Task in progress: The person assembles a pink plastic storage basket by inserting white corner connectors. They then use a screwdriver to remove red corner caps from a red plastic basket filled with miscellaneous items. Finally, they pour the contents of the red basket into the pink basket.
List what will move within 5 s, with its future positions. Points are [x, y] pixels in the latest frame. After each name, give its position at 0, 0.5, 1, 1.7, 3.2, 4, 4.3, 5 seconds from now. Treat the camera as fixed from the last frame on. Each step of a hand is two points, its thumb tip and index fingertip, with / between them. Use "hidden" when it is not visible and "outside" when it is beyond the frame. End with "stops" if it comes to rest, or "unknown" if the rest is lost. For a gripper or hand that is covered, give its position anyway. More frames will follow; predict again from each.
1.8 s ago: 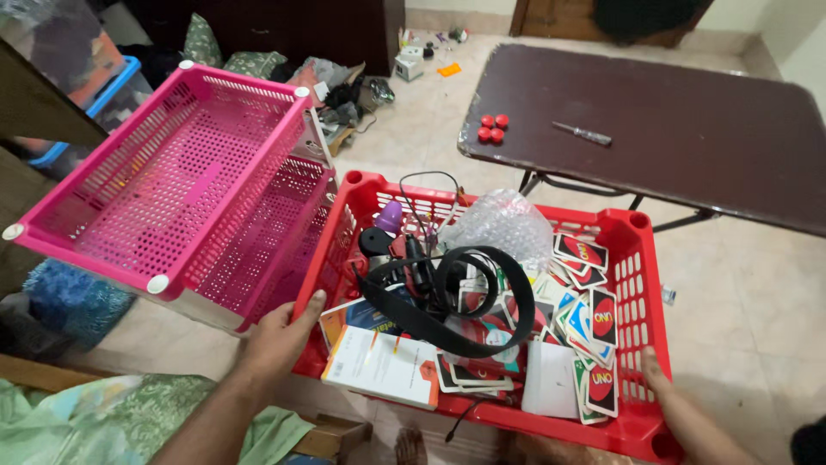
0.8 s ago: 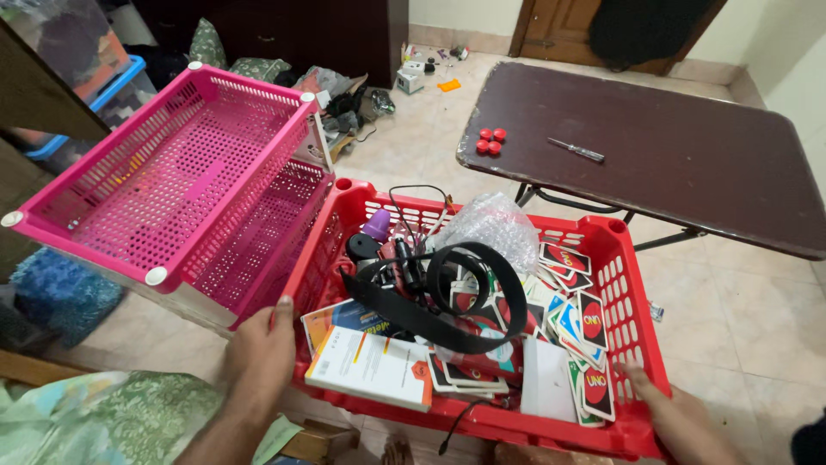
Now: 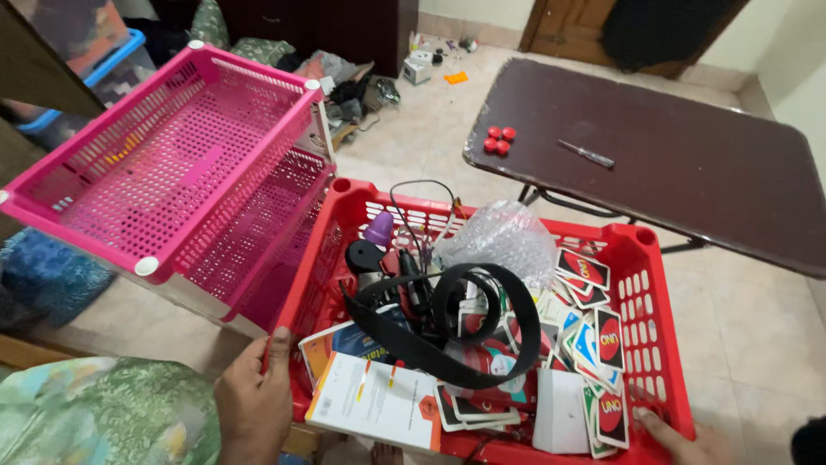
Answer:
red plastic basket tray: [478, 329] [457, 329] [467, 346] [474, 350] [453, 318] [351, 283] [323, 282] [328, 197]
left hand: [283, 334]/[283, 345] [289, 298]/[279, 320] [330, 185]/[365, 219] [346, 230]/[345, 201] [306, 178]/[308, 178] [102, 272]/[137, 252] [77, 283]/[91, 256] [86, 284]/[103, 272]
right hand: [640, 411]/[637, 394] [633, 407]/[626, 410] [646, 421]/[638, 428] [670, 427]/[664, 435] [670, 395]/[658, 408] [554, 269]/[555, 299] [527, 243]/[518, 263] [488, 164]/[487, 179]

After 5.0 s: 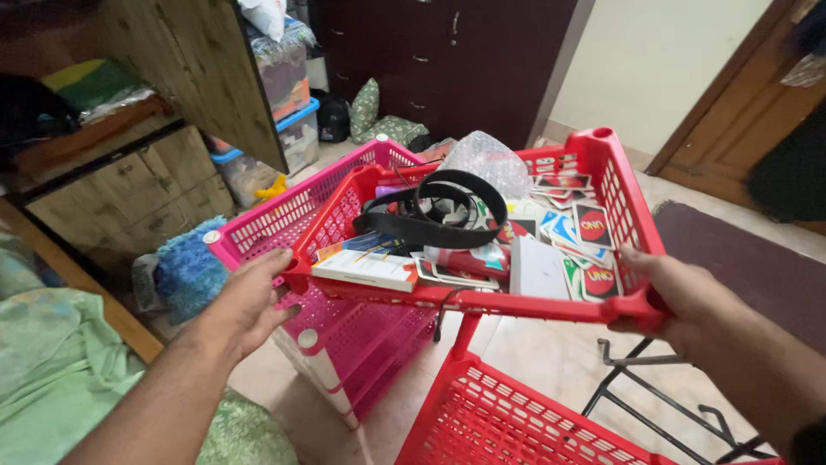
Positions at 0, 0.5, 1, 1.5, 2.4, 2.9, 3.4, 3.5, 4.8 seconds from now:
red plastic basket tray: [478, 239] [479, 214] [458, 189] [453, 163] [443, 134] [447, 117] [448, 107] [443, 107] [444, 95]
left hand: [287, 253]/[295, 249] [321, 250]/[317, 247] [313, 262]/[291, 249] [303, 272]/[277, 257] [288, 296]/[260, 278] [286, 306]/[258, 287] [283, 316]/[258, 297] [286, 316]/[260, 298] [296, 330]/[275, 309]
right hand: [625, 247]/[618, 262] [593, 193]/[593, 203] [555, 146]/[557, 156] [528, 79]/[532, 91] [490, 24]/[499, 37] [490, 23]/[501, 31] [472, 24]/[487, 26] [464, 39]/[484, 31] [463, 18]/[482, 2]

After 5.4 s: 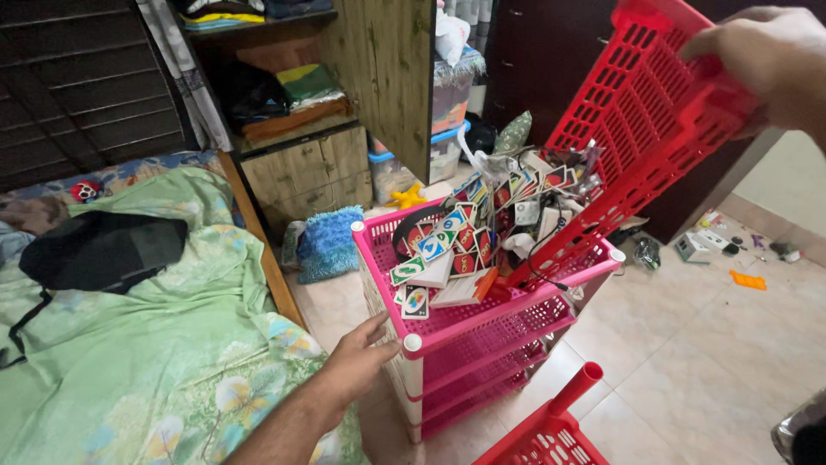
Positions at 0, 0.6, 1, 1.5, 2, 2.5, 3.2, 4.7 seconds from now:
red plastic basket tray: [630, 142] [667, 139] [647, 129] [655, 120] [644, 120] [607, 125] [590, 124] [553, 104]
left hand: [400, 344]/[386, 314] [405, 352]/[393, 328] [418, 355]/[404, 331] [406, 355]/[394, 330] [401, 362]/[385, 338] [411, 360]/[399, 337] [420, 276]/[405, 253] [421, 354]/[412, 330]
right hand: [688, 56]/[702, 54] [730, 38]/[725, 50] [706, 37]/[700, 50] [691, 41]/[696, 52] [674, 29]/[681, 43] [626, 34]/[647, 30] [596, 46]/[626, 12] [635, 145]/[619, 64]

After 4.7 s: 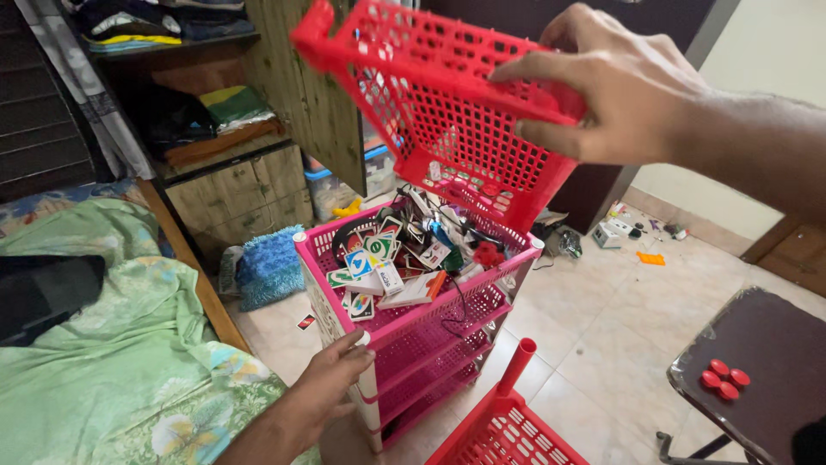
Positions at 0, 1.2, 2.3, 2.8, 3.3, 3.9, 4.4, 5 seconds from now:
red plastic basket tray: [458, 110] [505, 159] [641, 137] [458, 145] [667, 151] outside outside outside
left hand: [370, 353]/[360, 333] [411, 336]/[402, 324] [489, 312]/[503, 324] [401, 304]/[409, 305] [480, 297]/[485, 318] [762, 462]/outside outside outside
right hand: [525, 141]/[506, 75] [630, 231]/[608, 161] [744, 254]/[790, 175] [578, 241]/[562, 177] outside outside outside outside

